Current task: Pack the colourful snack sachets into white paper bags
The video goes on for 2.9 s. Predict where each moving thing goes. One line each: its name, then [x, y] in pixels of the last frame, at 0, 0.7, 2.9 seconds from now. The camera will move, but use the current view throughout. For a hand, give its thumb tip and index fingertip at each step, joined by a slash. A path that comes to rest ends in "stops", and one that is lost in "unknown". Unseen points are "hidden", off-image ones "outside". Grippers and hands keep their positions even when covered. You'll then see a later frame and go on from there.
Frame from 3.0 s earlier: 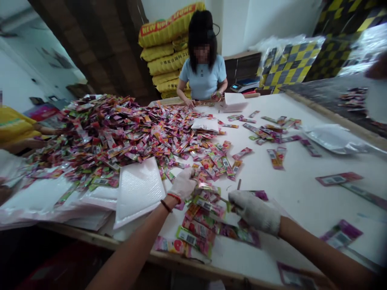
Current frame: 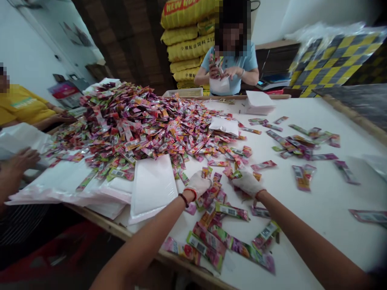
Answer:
bunch of colourful snack sachets: [235, 174] [237, 174] [235, 163]
left hand: [212, 183]/[210, 180] [221, 194]/[215, 192] [210, 158]/[209, 154]
right hand: [232, 180]/[234, 182] [235, 182]/[237, 180] [237, 168]/[238, 167]

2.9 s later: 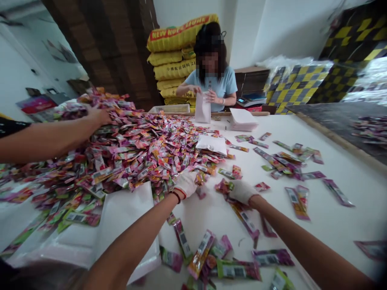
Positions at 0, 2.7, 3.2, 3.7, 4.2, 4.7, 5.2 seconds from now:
white padded bag: [128, 230] [130, 229] [178, 219] [196, 219] [194, 222] [201, 220] [194, 219]
bunch of colourful snack sachets: [226, 188] outside [253, 229] [232, 275] [225, 256] [244, 260] [244, 261]
left hand: [198, 185]/[197, 179] [111, 273]/[121, 258] [184, 281]/[194, 264] [221, 250]/[223, 259] [218, 241]/[222, 249] [233, 255]/[234, 251] [233, 253]/[238, 256]
right hand: [229, 195]/[230, 194] outside [248, 239]/[245, 230] outside/[230, 276] [236, 286]/[235, 268] [241, 281]/[236, 252] unknown

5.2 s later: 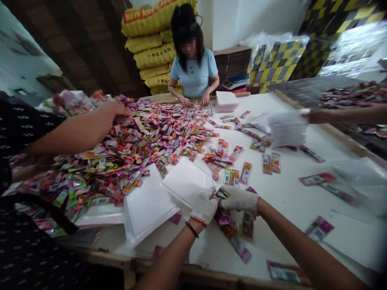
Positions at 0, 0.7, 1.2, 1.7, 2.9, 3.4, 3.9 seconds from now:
white padded bag: [187, 184] [189, 182] [190, 186] [183, 176] [189, 190] [196, 187] [204, 196]
bunch of colourful snack sachets: [222, 198] [222, 197] [225, 197] [220, 168] hidden hidden hidden
left hand: [215, 195]/[219, 197] [216, 194]/[220, 195] [216, 193]/[219, 193] [204, 160]/[205, 167] [217, 204]/[219, 204] [219, 194]/[218, 190] [217, 201]/[220, 189]

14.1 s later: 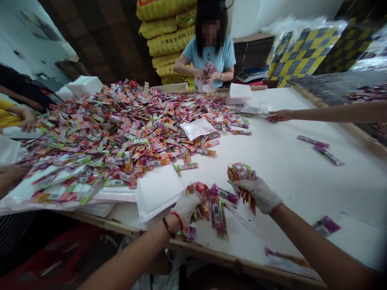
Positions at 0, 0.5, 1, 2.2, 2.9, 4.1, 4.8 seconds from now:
white padded bag: [160, 192] [160, 192] [160, 192] [192, 186] [190, 191] [191, 173] [186, 168]
bunch of colourful snack sachets: [242, 180] [221, 208] [221, 197] [223, 208] hidden hidden [207, 193]
right hand: [233, 183]/[234, 186] [220, 211]/[217, 211] [211, 204]/[213, 197] [222, 211]/[221, 203] unknown

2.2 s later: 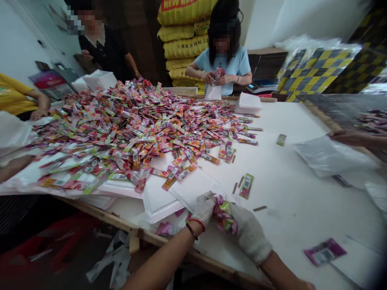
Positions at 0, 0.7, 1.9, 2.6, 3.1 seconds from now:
white padded bag: [195, 188] [193, 193] [196, 175] [192, 169] [201, 160]
bunch of colourful snack sachets: [225, 214] hidden hidden [210, 197] hidden
left hand: [217, 198]/[218, 200] [222, 196]/[224, 194] [223, 195]/[223, 196] [204, 180]/[204, 184] [210, 140]/[209, 145]

